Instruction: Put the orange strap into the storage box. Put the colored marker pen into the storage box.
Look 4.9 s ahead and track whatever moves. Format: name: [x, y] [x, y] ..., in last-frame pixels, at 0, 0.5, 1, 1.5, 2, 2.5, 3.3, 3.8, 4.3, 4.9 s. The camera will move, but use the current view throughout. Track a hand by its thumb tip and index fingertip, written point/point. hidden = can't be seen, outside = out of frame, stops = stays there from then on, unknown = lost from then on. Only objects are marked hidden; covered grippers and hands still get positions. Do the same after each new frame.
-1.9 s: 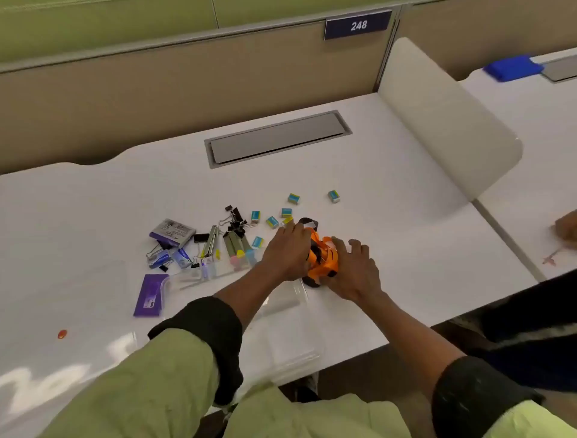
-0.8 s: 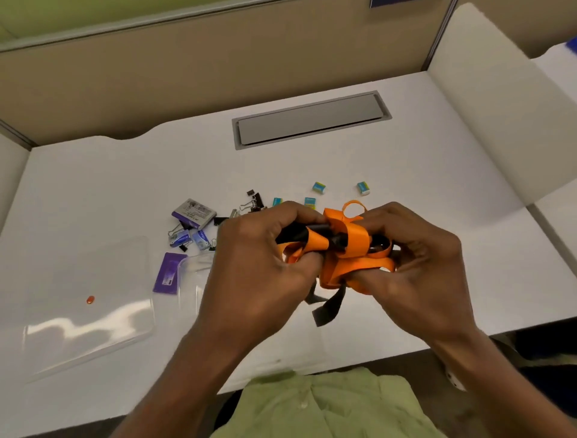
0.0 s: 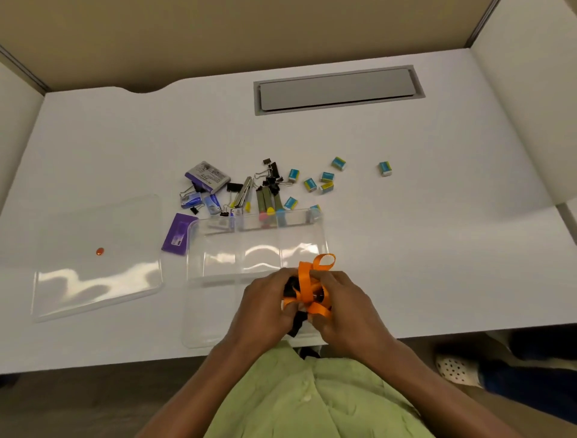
orange and black strap bundle: [307, 289] [301, 295] [308, 295] [309, 293] [308, 301] [307, 295] stops
pink-tipped metal stapler: [261, 204] [261, 204] [261, 204] [261, 204] [261, 204] [261, 204] [255, 194] [220, 179] [183, 210] [179, 234]
pair of yellow- and blue-tipped staplers: [272, 201] [272, 201] [272, 201] [272, 201] [272, 201] [272, 201] [273, 191] [263, 195] [239, 243] [243, 251]
left hand: [301, 302]/[309, 274] [293, 320]/[300, 298] [292, 313]/[297, 308] [296, 317]/[304, 307] [287, 286]/[303, 273] [252, 200]/[251, 200] [268, 200]/[251, 195] [223, 179]/[218, 178] [188, 210]/[181, 207] [183, 229]/[176, 227]
right hand: [308, 313]/[305, 273] [303, 309]/[297, 289] [326, 308]/[319, 275] [327, 306]/[320, 299] [329, 288]/[323, 288] [266, 203]/[278, 194] [282, 200]/[287, 187] [260, 200]/[272, 179] [239, 254]/[246, 226] [252, 258]/[247, 242]

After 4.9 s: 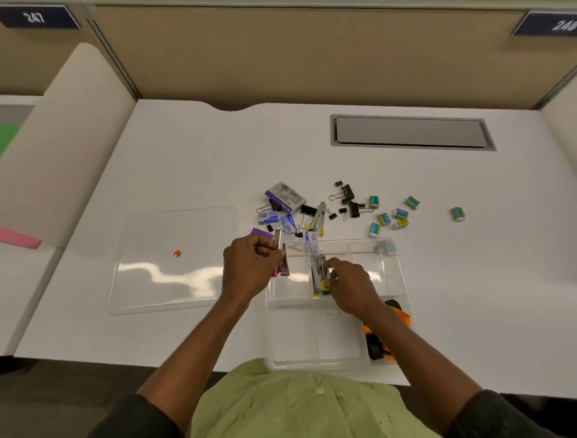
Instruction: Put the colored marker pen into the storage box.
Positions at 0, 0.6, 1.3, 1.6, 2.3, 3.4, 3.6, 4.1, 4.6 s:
pink-tipped metal stapler: [280, 252] [280, 251] [316, 261] [330, 262] hidden [333, 266] stops
yellow-tipped metal stapler: [317, 219] [317, 219] [317, 219] [317, 219] [317, 219] [344, 199] [351, 205] hidden hidden
left hand: [282, 248]/[273, 245] [282, 247]/[274, 244] [314, 260]/[313, 255] [315, 256]/[311, 259] [275, 266]/[265, 259] [275, 263]/[264, 258] stops
right hand: [330, 284]/[325, 267] [315, 285]/[321, 261] [321, 265]/[324, 256] [332, 265]/[340, 256] [334, 271]/[336, 261] [348, 190]/[347, 189] [358, 205]/[352, 204] [343, 270]/[349, 261] [339, 286]/[347, 277]

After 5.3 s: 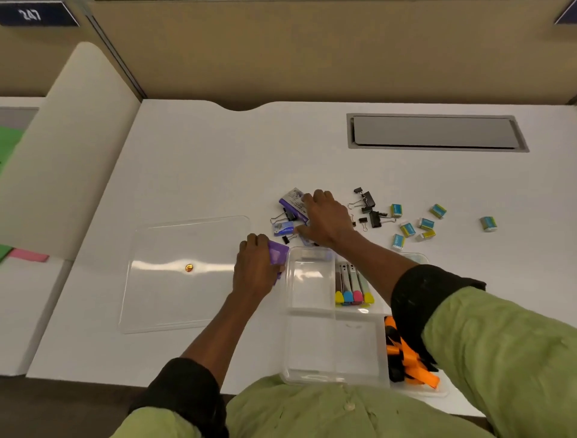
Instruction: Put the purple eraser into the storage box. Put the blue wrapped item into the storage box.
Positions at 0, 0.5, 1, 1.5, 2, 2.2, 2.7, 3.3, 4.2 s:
flat purple box with grey label: [295, 203] [307, 202] [330, 253] [302, 276] [295, 290] [297, 300] [297, 300] hidden hidden
flat purple box with grey label: [277, 256] [278, 256] [261, 256] [260, 280] [265, 285] [267, 282] [311, 271] [307, 282] [307, 278]
left hand: [281, 271]/[266, 241] [288, 264]/[267, 244] [270, 256]/[253, 247] [267, 277]/[250, 266] [273, 282]/[256, 273] [275, 278]/[259, 267] [294, 289]/[279, 280] [290, 306]/[282, 304] [284, 240]/[284, 219]
right hand: [298, 228]/[308, 198] [323, 201]/[325, 202] [351, 245]/[351, 241] [303, 303]/[303, 285] [302, 301]/[298, 284] [304, 296]/[299, 279] [320, 265]/[325, 253] [312, 302]/[309, 291] [325, 243]/[337, 228]

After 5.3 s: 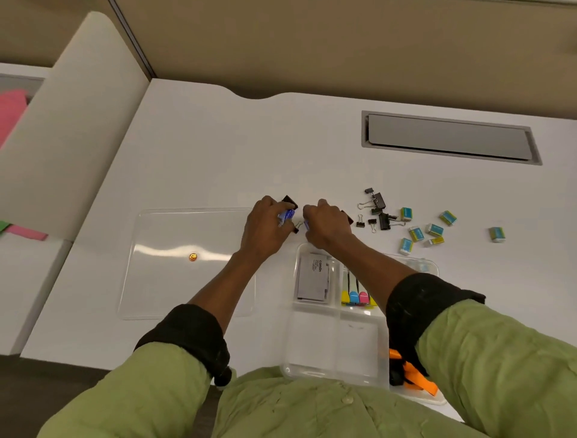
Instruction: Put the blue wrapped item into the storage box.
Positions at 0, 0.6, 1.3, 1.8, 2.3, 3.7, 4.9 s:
small blue staple box: [286, 216] [297, 262] [311, 325] [305, 314] [300, 316] stops
pair of small blue staple boxes: [307, 224] [355, 262] [351, 326] [343, 330] [317, 320] [318, 317] [305, 331]
left hand: [291, 223]/[289, 206] [315, 330]/[322, 314] [327, 325]/[282, 278] [319, 315]/[291, 277] [300, 320]/[289, 313] [287, 316]/[288, 317] [288, 316]/[288, 316]
right hand: [313, 231]/[312, 218] [343, 268]/[355, 249] [339, 332]/[349, 311] [331, 334]/[342, 314] [311, 324]/[322, 301] [296, 339]/[304, 307] [307, 343]/[309, 320]

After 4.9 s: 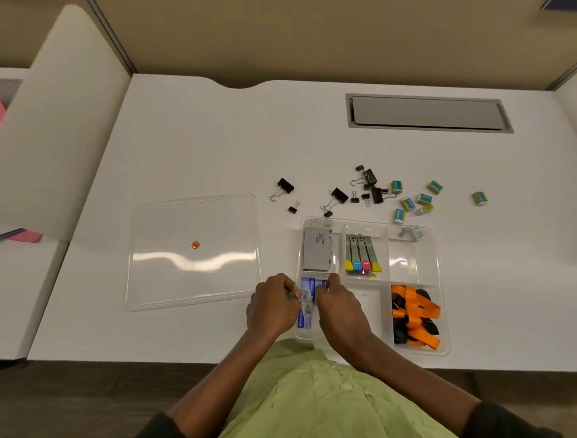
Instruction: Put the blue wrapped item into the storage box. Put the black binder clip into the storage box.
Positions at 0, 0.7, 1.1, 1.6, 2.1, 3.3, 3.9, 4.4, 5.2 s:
small blue staple box: hidden hidden [322, 214] [324, 305] [317, 319] stops
large black binder clip: [285, 186] [285, 186] [285, 186] [285, 186] [285, 186] [285, 186] [295, 194] [297, 199] [283, 204]
large black binder clip: [339, 196] [339, 196] [339, 196] [339, 196] [339, 196] [341, 194] [323, 205] [318, 204] [374, 238]
small black binder clip: [293, 210] [293, 210] [293, 210] [293, 210] [293, 210] [293, 210] [296, 222] [288, 240] [288, 240]
left hand: [296, 289]/[296, 289] [293, 288]/[293, 290] [295, 288]/[293, 290] [297, 288]/[293, 293] [300, 288]/[294, 293] [294, 207]/[276, 198] [293, 205]/[296, 195] [295, 205]/[295, 199] [292, 206]/[291, 204]
right hand: [317, 313]/[316, 292] [299, 215]/[331, 206] [312, 208]/[331, 197] [321, 319]/[319, 295] [317, 323]/[311, 302] [336, 202]/[343, 187] [319, 210]/[322, 200] [321, 214]/[319, 202] [369, 245]/[376, 234]

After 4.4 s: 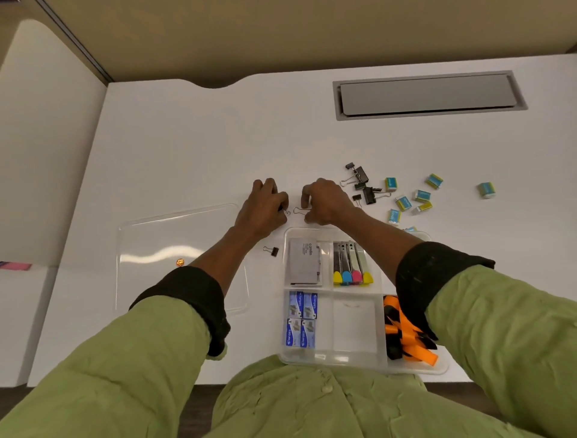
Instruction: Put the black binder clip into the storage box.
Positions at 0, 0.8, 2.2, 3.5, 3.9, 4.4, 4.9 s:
large black binder clip: [283, 205] [267, 214] [365, 326] stops
large black binder clip: [307, 209] [360, 251] [370, 307] stops
bunch of black binder clips: [360, 176] [360, 176] [361, 175] [333, 181] [332, 181] [347, 311] [354, 310]
large black binder clip: [370, 195] [370, 195] [373, 193] [361, 199] [381, 195] [369, 322] [368, 321]
left hand: [280, 213]/[280, 206] [274, 217]/[272, 215] [349, 194]/[350, 173] [337, 196]/[337, 182] [345, 198]/[341, 178] [360, 326]/[354, 296] [368, 258]/[353, 250]
right hand: [307, 221]/[305, 208] [351, 262]/[359, 250] [356, 209]/[379, 178] [363, 202]/[363, 199] [373, 203]/[376, 199] [368, 310]/[360, 310] [405, 237]/[412, 238]

